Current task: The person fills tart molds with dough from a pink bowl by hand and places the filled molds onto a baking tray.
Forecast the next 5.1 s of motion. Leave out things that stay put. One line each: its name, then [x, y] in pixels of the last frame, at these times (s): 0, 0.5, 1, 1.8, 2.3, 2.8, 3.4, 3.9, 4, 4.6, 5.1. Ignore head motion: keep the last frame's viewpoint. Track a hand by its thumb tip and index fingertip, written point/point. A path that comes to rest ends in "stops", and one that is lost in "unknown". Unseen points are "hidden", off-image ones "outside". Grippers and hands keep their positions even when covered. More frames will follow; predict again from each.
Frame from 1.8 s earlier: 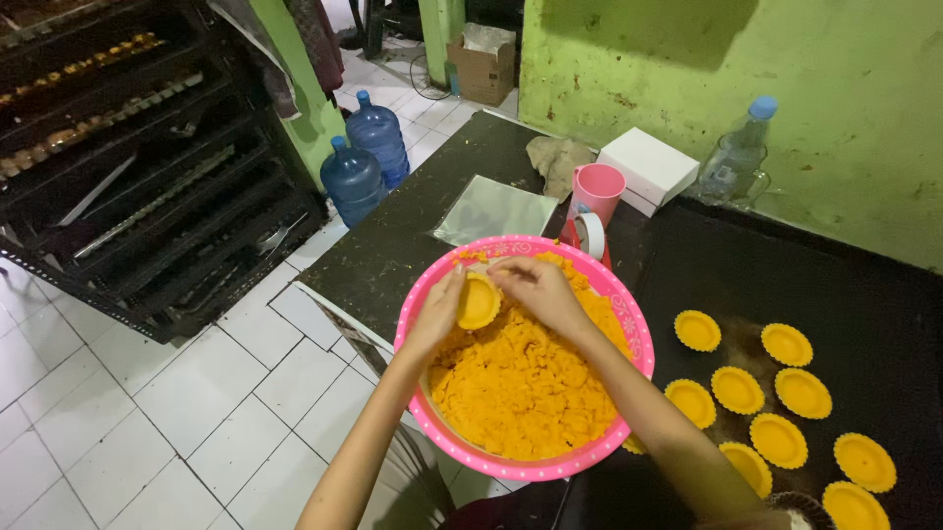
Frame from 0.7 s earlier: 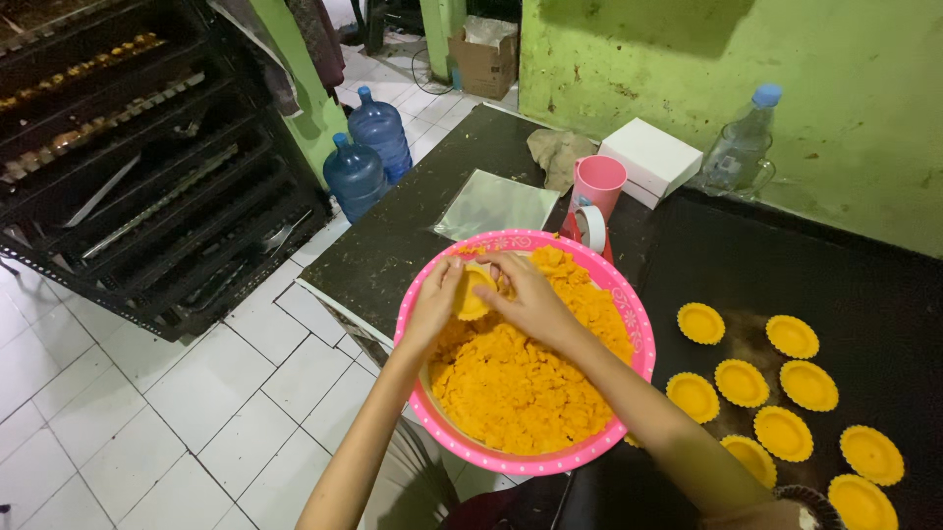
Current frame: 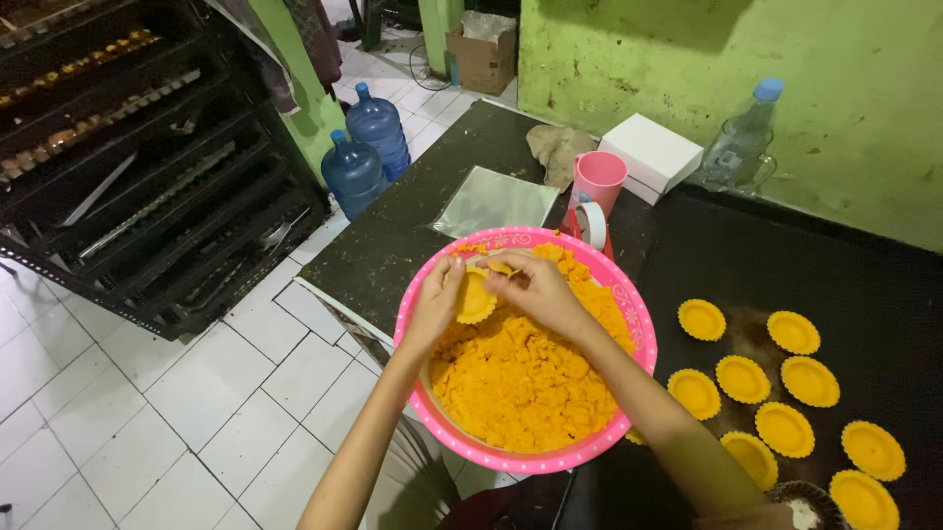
fluted tart mold lined with yellow dough: [473, 296] [483, 309] [476, 301] [483, 297] [772, 322] [749, 340] stops
fluted metal tart mold: [803, 508] [803, 508] [803, 508] [803, 508] [803, 508] [809, 521] [790, 472] [471, 286] [451, 281] stops
left hand: [461, 261]/[470, 278] [480, 265]/[484, 294] [459, 260]/[486, 281] [467, 255]/[472, 258] [463, 267]/[458, 249] [472, 277]/[469, 260] [473, 280]/[479, 269] [447, 254]/[495, 267] [426, 245]/[479, 257] [441, 249]/[476, 264] [445, 250]/[477, 264]
right hand: [483, 280]/[476, 267] [494, 270]/[488, 271] [509, 264]/[503, 262] [479, 333]/[477, 269] [755, 346]/[787, 297] [810, 502]/[815, 481] [800, 455]/[794, 438] [494, 287]/[486, 259] [490, 302]/[485, 277] [446, 408]/[448, 405] [472, 381]/[472, 382]

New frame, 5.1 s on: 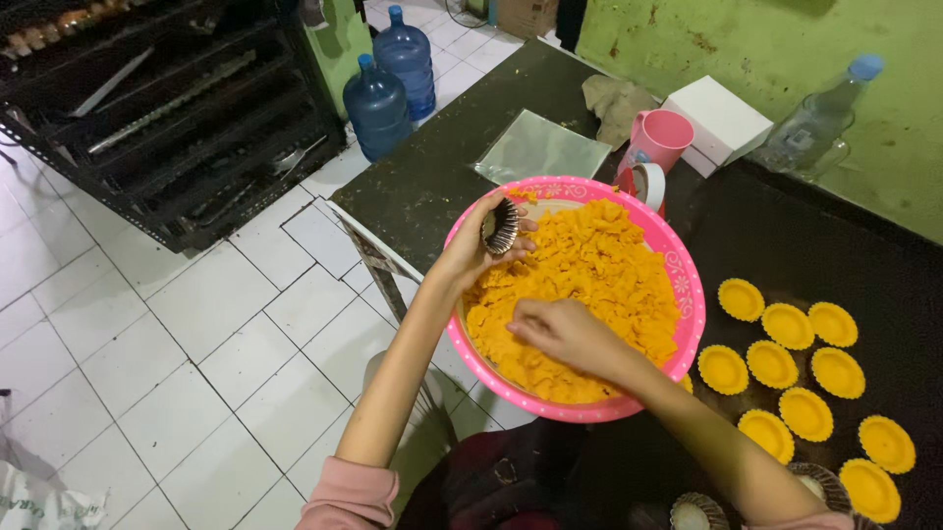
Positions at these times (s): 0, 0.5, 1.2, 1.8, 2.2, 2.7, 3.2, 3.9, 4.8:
fluted metal tart mold: [500, 227] [502, 230] [506, 233] [505, 237] [505, 239] [511, 247] [497, 250] [519, 223] [528, 227]
lump of yellow dough: hidden [527, 368] [561, 374] [577, 334] [589, 310] [556, 225] [540, 224] [517, 222] [527, 223]
left hand: [499, 191]/[527, 212] [504, 194]/[528, 210] [513, 199]/[531, 216] [516, 201]/[528, 219] [509, 203]/[525, 220] [513, 204]/[522, 217] [484, 190]/[502, 199] [537, 218]/[533, 196] [549, 233]/[537, 193]
right hand: [514, 329]/[510, 331] [501, 377]/[518, 374] [533, 379]/[535, 381] [552, 353]/[553, 327] [592, 311]/[583, 263] [518, 241]/[529, 201] [503, 243]/[481, 205] [568, 198]/[554, 195] [534, 222]/[527, 218]

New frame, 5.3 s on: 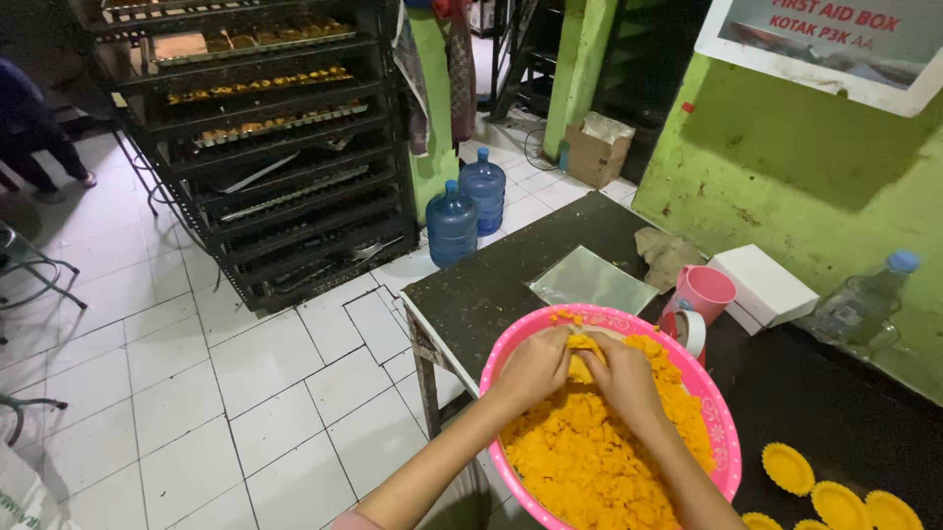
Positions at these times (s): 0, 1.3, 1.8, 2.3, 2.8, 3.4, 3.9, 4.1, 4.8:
left hand: [568, 351]/[573, 343] [580, 366]/[585, 334] [576, 358]/[583, 337] [571, 366]/[578, 335] [569, 363]/[576, 315] [573, 364]/[587, 313] [577, 366]/[586, 315] [572, 365]/[578, 315] [578, 373]/[584, 313]
right hand: [578, 349]/[577, 333] [587, 355]/[597, 341] [580, 356]/[591, 349] [583, 354]/[591, 347] [587, 355]/[596, 347] [581, 365]/[596, 345] [583, 360]/[592, 352] [585, 358]/[594, 346] [589, 357]/[599, 343]

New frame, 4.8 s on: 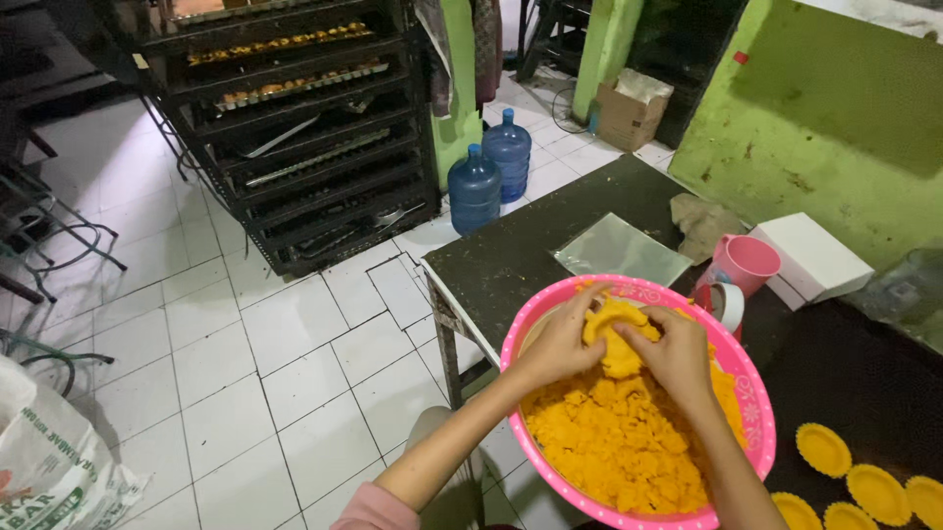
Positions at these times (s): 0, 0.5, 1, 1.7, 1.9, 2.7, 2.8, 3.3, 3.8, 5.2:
fluted metal tart mold: [619, 336] [612, 344] [600, 373] [592, 339] [593, 339] [590, 338] [591, 335] [591, 345] [586, 330] [606, 330]
lump of yellow dough: [619, 336] [612, 344] [600, 373] [592, 339] [593, 339] [590, 338] [591, 335] [591, 345] [586, 330] [606, 330]
left hand: [605, 347]/[614, 283] [622, 348]/[627, 310] [622, 366]/[621, 370] [586, 298]/[592, 302] [593, 294]/[611, 313] [590, 303]/[601, 312] [588, 300]/[602, 311] [597, 304]/[613, 319] [585, 294]/[595, 306] [614, 351]/[629, 303]
right hand: [616, 330]/[628, 315] [601, 334]/[614, 314] [607, 370]/[601, 338] [602, 326]/[607, 298] [585, 348]/[595, 309] [625, 310]/[620, 304] [592, 332]/[606, 307] [605, 326]/[603, 324] [589, 343]/[600, 311] [606, 320]/[615, 318]

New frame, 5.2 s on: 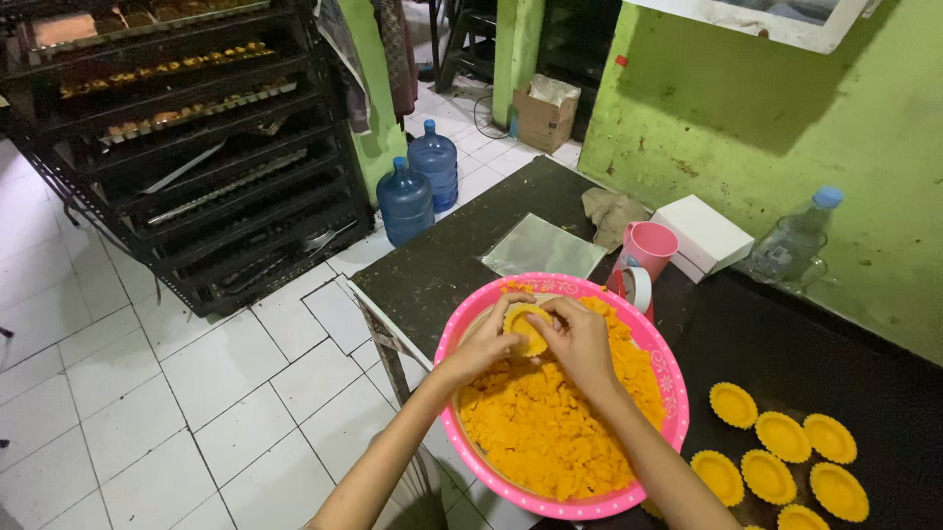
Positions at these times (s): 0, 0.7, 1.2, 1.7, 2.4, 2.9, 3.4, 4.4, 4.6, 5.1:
fluted metal tart mold: [526, 328] [518, 351] [513, 358] [514, 365] [512, 358] [510, 366] [515, 355] [507, 340] [510, 353] [513, 368]
lump of yellow dough: [526, 328] [518, 351] [513, 358] [514, 365] [512, 358] [510, 366] [515, 355] [507, 340] [510, 353] [513, 368]
left hand: [533, 349]/[543, 300] [506, 295]/[541, 307] [512, 286]/[546, 304] [498, 281]/[543, 303] [516, 285]/[546, 305] [501, 295]/[538, 318] [508, 285]/[548, 309] [515, 285]/[536, 307] [511, 295]/[527, 307] [517, 294]/[537, 334]
right hand: [526, 318]/[535, 315] [514, 333]/[519, 323] [501, 346]/[507, 329] [506, 350]/[515, 340] [510, 341]/[519, 332] [502, 359]/[509, 339] [515, 338]/[525, 333] [504, 354]/[507, 310] [521, 337]/[519, 324] [521, 335]/[514, 337]

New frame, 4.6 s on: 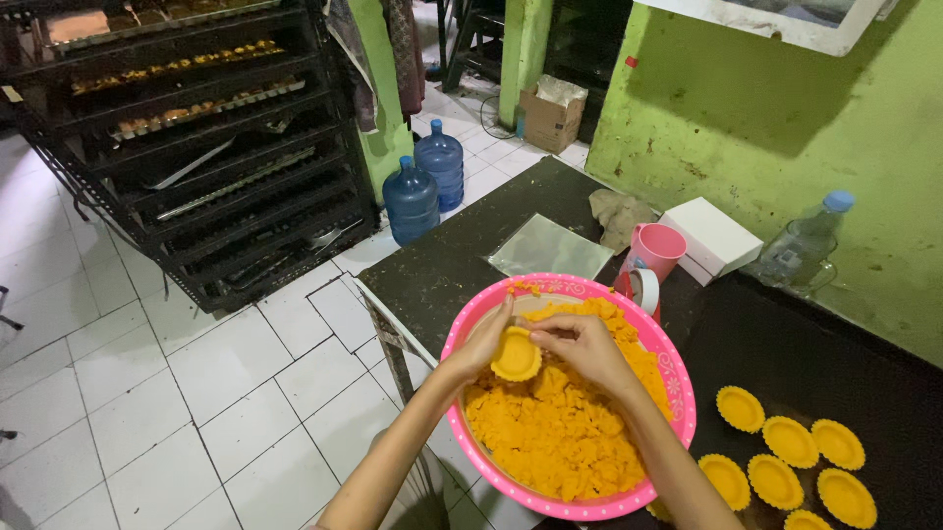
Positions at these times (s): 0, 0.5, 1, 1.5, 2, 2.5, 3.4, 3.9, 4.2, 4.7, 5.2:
fluted metal tart mold: [516, 353] [519, 368] [526, 364] [523, 336] [528, 348] [527, 339] [520, 338] [518, 328] [520, 334] [523, 329] [531, 338]
lump of yellow dough: [516, 353] [519, 368] [526, 364] [523, 336] [528, 348] [527, 339] [520, 338] [518, 328] [520, 334] [523, 329] [531, 338]
left hand: [518, 295]/[534, 308] [525, 294]/[543, 335] [538, 292]/[545, 327] [520, 308]/[535, 313] [531, 318]/[539, 336] [530, 312]/[544, 317] [534, 315]/[532, 316] [510, 296]/[532, 307] [510, 308]/[527, 320] [533, 321]/[539, 307] [514, 307]/[523, 298]
right hand: [527, 337]/[525, 325] [528, 335]/[520, 338] [531, 323]/[524, 332] [549, 320]/[534, 304] [540, 328]/[539, 321] [556, 304]/[550, 322] [554, 306]/[555, 316] [521, 349]/[531, 311] [535, 326]/[536, 315] [565, 309]/[557, 300] [524, 353]/[536, 302]

